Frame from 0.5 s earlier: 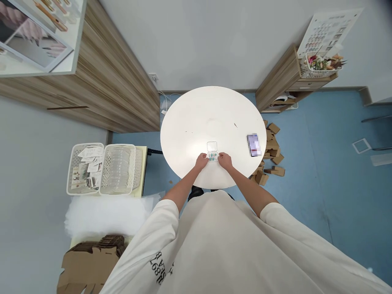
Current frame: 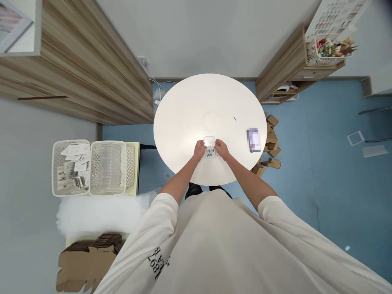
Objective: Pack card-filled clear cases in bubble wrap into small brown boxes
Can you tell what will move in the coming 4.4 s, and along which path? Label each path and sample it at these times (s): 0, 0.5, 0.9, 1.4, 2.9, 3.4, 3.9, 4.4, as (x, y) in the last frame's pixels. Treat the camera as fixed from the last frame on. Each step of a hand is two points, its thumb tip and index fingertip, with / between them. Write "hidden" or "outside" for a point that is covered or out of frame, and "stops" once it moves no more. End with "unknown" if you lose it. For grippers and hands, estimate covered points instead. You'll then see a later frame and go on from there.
small printed card: (210, 153) (210, 149) (209, 149) (209, 149) (195, 148) stops
clear plastic case: (209, 148) (209, 146) (209, 149) (209, 149) (195, 148) stops
left hand: (206, 148)/(204, 141) (204, 149)/(205, 140) (204, 158)/(205, 148) (206, 169)/(210, 157) (186, 170)/(193, 156) (192, 183)/(194, 167) (197, 200)/(196, 187) (164, 224)/(160, 211)
right hand: (215, 147)/(215, 140) (214, 147)/(215, 137) (217, 156)/(215, 145) (217, 164)/(212, 153) (201, 169)/(200, 154) (211, 180)/(208, 166) (215, 188)/(210, 176) (184, 203)/(179, 194)

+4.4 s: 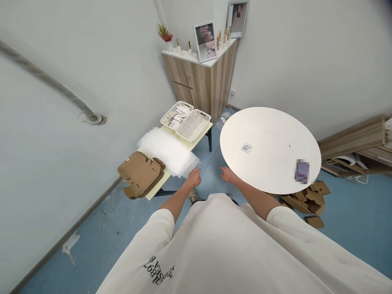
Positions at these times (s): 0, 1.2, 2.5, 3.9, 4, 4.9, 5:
bubble wrap sheet: (168, 150) (169, 151) (230, 154) (253, 146) (253, 146) (263, 148) (265, 148)
left hand: (199, 178)/(201, 169) (177, 174)/(182, 168) (217, 163)/(222, 157) (241, 161)/(245, 156) (241, 160)/(245, 155) (243, 149)/(249, 146) (243, 150)/(249, 147)
right hand: (221, 174)/(219, 168) (190, 170)/(192, 169) (246, 155)/(250, 150) (258, 166)/(259, 160) (258, 166)/(260, 161) (255, 165)/(257, 158) (255, 164)/(257, 158)

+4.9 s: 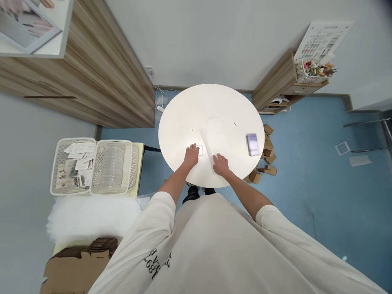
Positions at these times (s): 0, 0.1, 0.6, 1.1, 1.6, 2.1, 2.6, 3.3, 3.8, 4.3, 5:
small printed card: (201, 150) (201, 150) (203, 150) (217, 152) (221, 156) (219, 157) (218, 157) hidden hidden hidden hidden
clear plastic case: (198, 150) (199, 150) (203, 150) (216, 152) (220, 156) (218, 157) (218, 157) (218, 157) (218, 156) (221, 155) (213, 170)
bubble wrap sheet: (214, 144) (216, 143) (210, 143) (217, 143) (217, 143) (217, 145) (217, 145) (218, 144) (217, 144) (217, 144) (211, 157)
left hand: (196, 157)/(200, 149) (196, 157)/(200, 149) (204, 156)/(201, 151) (215, 158)/(214, 152) (217, 161)/(220, 155) (216, 163)/(219, 157) (217, 160)/(214, 156) (212, 157)/(213, 153) (219, 164)/(224, 158) (214, 161)/(219, 153) (210, 175)/(213, 167)
right hand: (215, 165)/(213, 156) (214, 165)/(213, 156) (210, 166)/(208, 155) (223, 170)/(221, 163) (225, 173)/(222, 167) (227, 171)/(223, 170) (227, 161)/(226, 161) (227, 156)/(226, 156) (226, 154)/(226, 156) (226, 155)/(226, 150) (217, 174)/(213, 169)

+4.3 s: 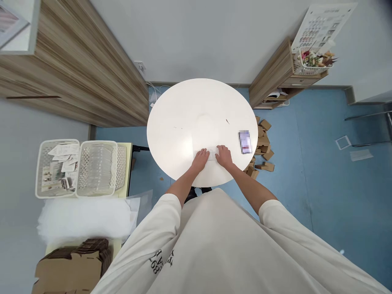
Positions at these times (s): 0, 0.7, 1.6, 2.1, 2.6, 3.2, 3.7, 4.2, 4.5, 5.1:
clear plastic case: (212, 154) (204, 169) (200, 156) (202, 156) (204, 156) (202, 157) (199, 158) stops
bubble wrap sheet: (207, 142) (201, 157) (200, 149) (199, 150) (200, 150) (199, 150) (195, 150) (194, 150) (194, 150) (197, 148)
left hand: (204, 160)/(210, 152) (201, 175)/(203, 166) (199, 157)/(197, 157) (196, 156)/(195, 154) (200, 162)/(202, 150) (200, 165)/(205, 155) (197, 165)/(202, 155) (192, 164)/(195, 156) (189, 158)/(184, 154) (196, 159)/(192, 155)
right hand: (217, 154)/(217, 148) (208, 174)/(203, 168) (204, 156)/(204, 155) (207, 153)/(210, 151) (211, 156)/(215, 154) (212, 157)/(213, 155) (205, 158)/(205, 153) (203, 161)/(200, 155) (202, 164)/(199, 156) (203, 165)/(199, 156)

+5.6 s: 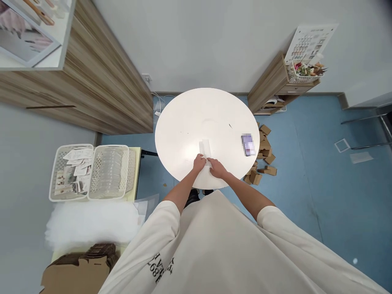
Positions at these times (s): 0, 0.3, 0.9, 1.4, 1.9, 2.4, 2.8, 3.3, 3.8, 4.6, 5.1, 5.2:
clear plastic case: (206, 160) (207, 160) (207, 160) (204, 170) (202, 159) (200, 157) (202, 158) (200, 157) (179, 152) (169, 149) stops
bubble wrap sheet: (205, 152) (205, 152) (206, 152) (204, 162) (202, 158) (200, 157) (202, 158) (200, 157) (179, 152) (169, 149) stops
left hand: (204, 160)/(203, 156) (203, 163)/(204, 156) (204, 165)/(209, 157) (205, 177)/(207, 169) (200, 165)/(197, 158) (200, 174)/(204, 163) (201, 175)/(205, 163) (196, 173)/(202, 163) (173, 168)/(179, 156) (168, 168)/(171, 155) (182, 192)/(181, 179) (184, 201)/(182, 187)
right hand: (212, 168)/(206, 158) (213, 169)/(207, 161) (213, 168)/(207, 164) (210, 173)/(205, 172) (206, 161)/(203, 159) (206, 158)/(205, 155) (208, 166)/(206, 158) (204, 166)/(204, 157) (182, 163)/(182, 152) (181, 166)/(179, 157) (193, 186)/(189, 179) (194, 193)/(190, 186)

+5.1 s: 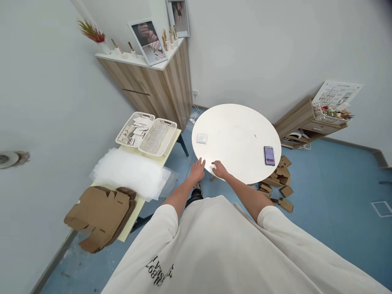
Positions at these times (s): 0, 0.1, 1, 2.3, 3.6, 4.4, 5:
flat brown cardboard box blank: (98, 214) (98, 214) (98, 214) (104, 207) (101, 172) (219, 155) (231, 147)
left hand: (203, 171)/(205, 160) (203, 178)/(204, 167) (149, 206)/(148, 200) (114, 230)/(114, 227) (105, 210)/(97, 194) (214, 177)/(220, 165) (220, 162)/(228, 156)
right hand: (214, 169)/(211, 163) (213, 174)/(211, 169) (160, 197)/(157, 192) (121, 215)/(124, 213) (119, 186)/(106, 179) (229, 172)/(225, 160) (236, 162)/(233, 156)

